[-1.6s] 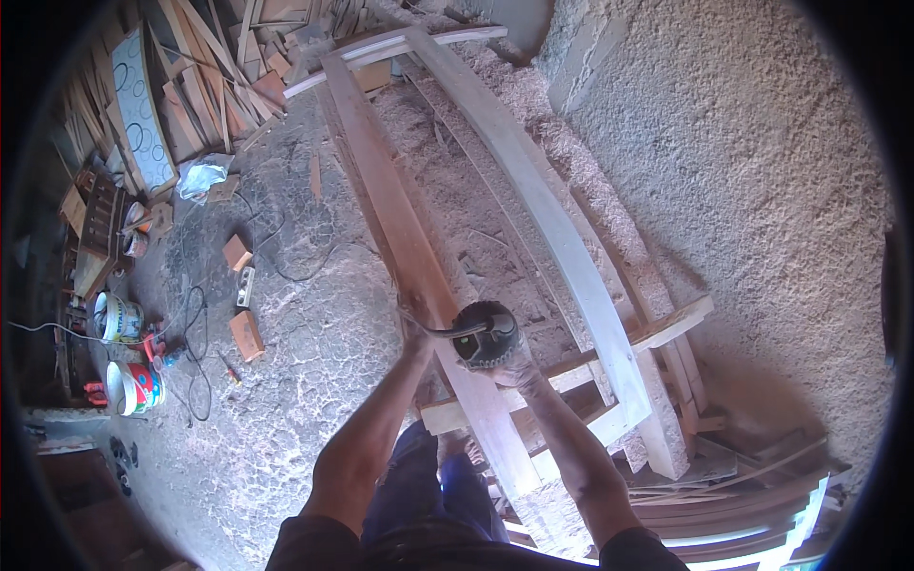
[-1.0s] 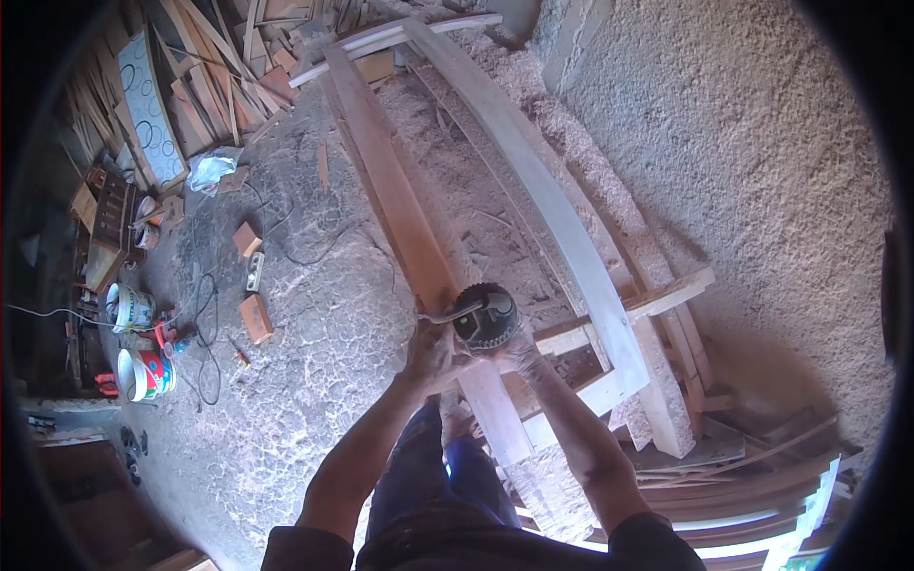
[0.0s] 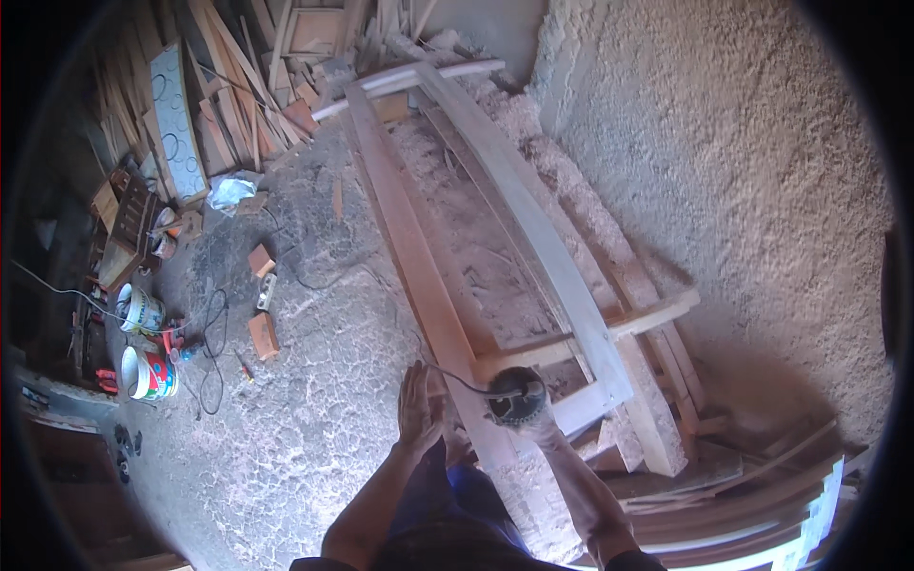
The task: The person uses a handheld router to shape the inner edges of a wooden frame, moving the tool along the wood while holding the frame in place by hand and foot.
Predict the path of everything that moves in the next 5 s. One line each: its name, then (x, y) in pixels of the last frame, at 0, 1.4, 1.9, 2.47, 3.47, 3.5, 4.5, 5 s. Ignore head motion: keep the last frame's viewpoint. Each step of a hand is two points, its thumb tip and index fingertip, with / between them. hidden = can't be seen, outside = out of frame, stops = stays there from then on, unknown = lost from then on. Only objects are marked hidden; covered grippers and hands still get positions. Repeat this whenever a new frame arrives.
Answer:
handheld corded router: (517, 398) (502, 290) (452, 240) (480, 313) (508, 374) (508, 374) (504, 368) (483, 319)
long rectangular wooden frame: (478, 257) (465, 214) (458, 204) (467, 214) (474, 225) (473, 226) (475, 221) (471, 214)
left hand: (445, 403)/(430, 370) (454, 329)/(434, 281) (449, 287)/(431, 247) (467, 350)/(454, 312) (500, 404)/(465, 367) (498, 405)/(464, 367) (446, 325)/(444, 314) (440, 328)/(434, 319)
right hand: (497, 411)/(506, 379) (468, 322)/(490, 274) (429, 276)/(437, 244) (453, 339)/(465, 295) (492, 394)/(486, 367) (490, 395)/(485, 367) (485, 388)/(491, 352) (457, 353)/(465, 313)

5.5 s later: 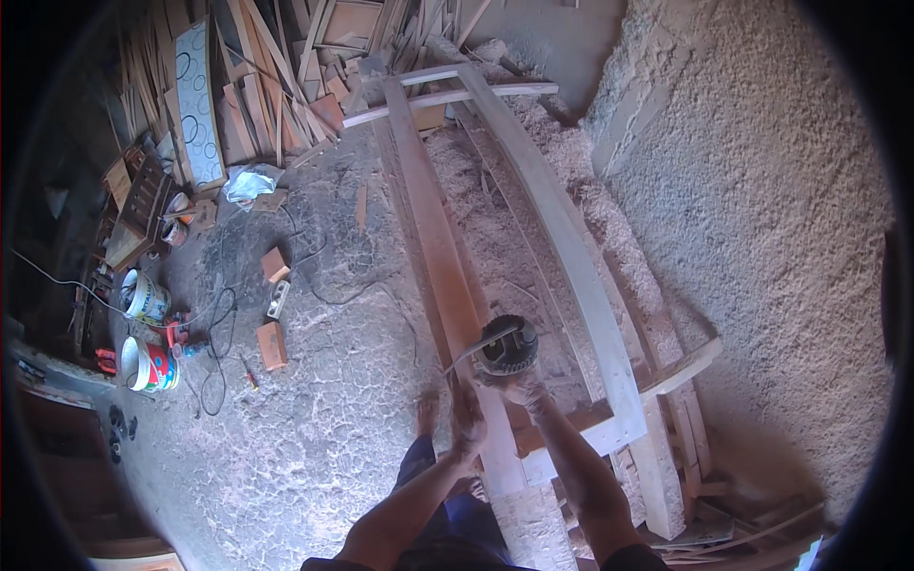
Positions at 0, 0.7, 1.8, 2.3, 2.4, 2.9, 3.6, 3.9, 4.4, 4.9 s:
handheld corded router: (507, 348) (492, 290) (440, 187) (518, 295) (557, 331) (606, 543) outside outside outside outside
long rectangular wooden frame: (511, 257) (497, 235) (484, 227) (485, 204) (485, 204) (485, 204) (527, 260) (517, 181) outside hidden
left hand: (471, 389)/(456, 368) (477, 399)/(455, 376) (478, 440)/(469, 415) (358, 348)/(352, 336) (352, 301)/(348, 293) (476, 147)/(477, 157) (509, 83)/(512, 87) outside unknown
right hand: (473, 381)/(489, 339) (458, 327)/(472, 288) (421, 224)/(440, 189) (499, 302)/(512, 272) (535, 331)/(557, 298) (601, 462)/(640, 485) outside outside outside outside

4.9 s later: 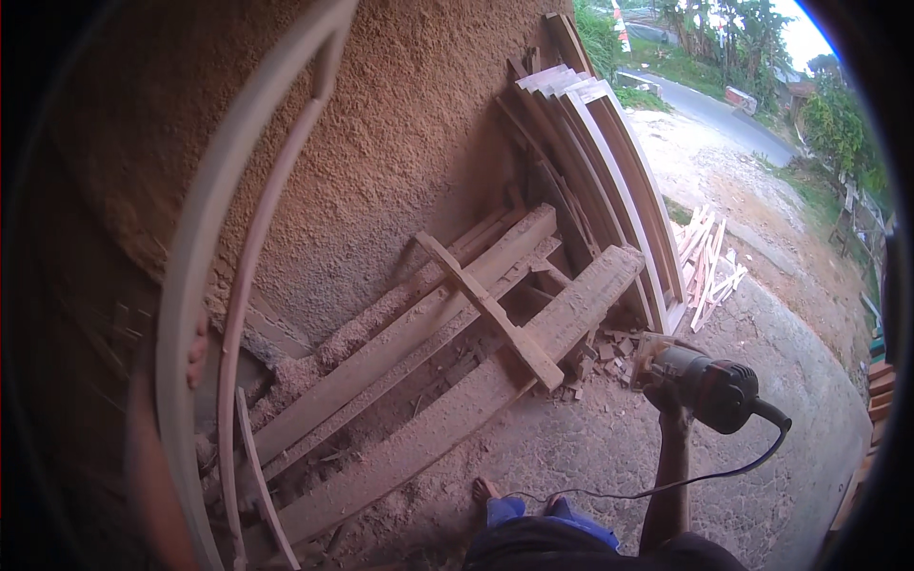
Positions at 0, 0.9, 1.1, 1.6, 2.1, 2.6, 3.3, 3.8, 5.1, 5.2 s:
handheld corded router: (700, 384) (659, 392) (646, 387) (535, 324) (395, 365) (268, 448) (252, 456) (254, 456) (280, 520) (282, 520)
long rectangular wooden frame: (228, 257) (382, 363) (391, 379) (350, 418) (322, 436) (290, 451) (310, 454) (323, 452) stops
left hand: (167, 301)/(197, 329) (414, 383)/(409, 391) (434, 401)/(429, 406) (429, 412)/(422, 410) (283, 528)/(282, 527) (247, 499)/(239, 488) (258, 474)/(248, 456) (261, 475)/(258, 457) (292, 532)/(281, 515) (294, 531)/(285, 518)
right hand: (660, 385)/(686, 352) (618, 386)/(645, 357) (600, 383)/(627, 354) (497, 345)/(508, 317) (378, 389)/(378, 368) (266, 449)/(266, 445) (246, 472)/(249, 451) (245, 475)/(243, 456) (270, 530)/(264, 513) (269, 529)/(263, 512)

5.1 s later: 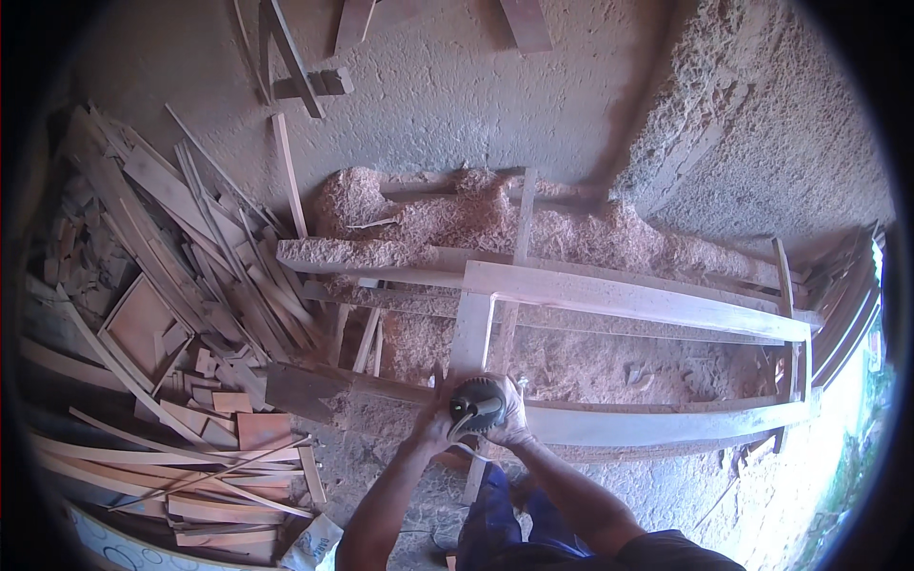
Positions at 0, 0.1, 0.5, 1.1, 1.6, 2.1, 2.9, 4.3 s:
handheld corded router: (478, 405) (480, 406) (487, 379) (497, 326) (500, 296) (498, 285) (540, 287) (468, 390)
left hand: (473, 425)/(463, 386) (473, 422)/(461, 390) (478, 423)/(459, 387) (478, 429)/(447, 372) (478, 430)/(447, 373) (477, 432)/(446, 375) (481, 430)/(449, 374) (477, 419)/(455, 383)
right hand: (462, 420)/(470, 389) (463, 420)/(472, 388) (470, 394)/(480, 359) (468, 347)/(483, 314) (523, 294)/(493, 280) (475, 304)/(498, 273) (511, 299)/(533, 283) (468, 422)/(458, 378)

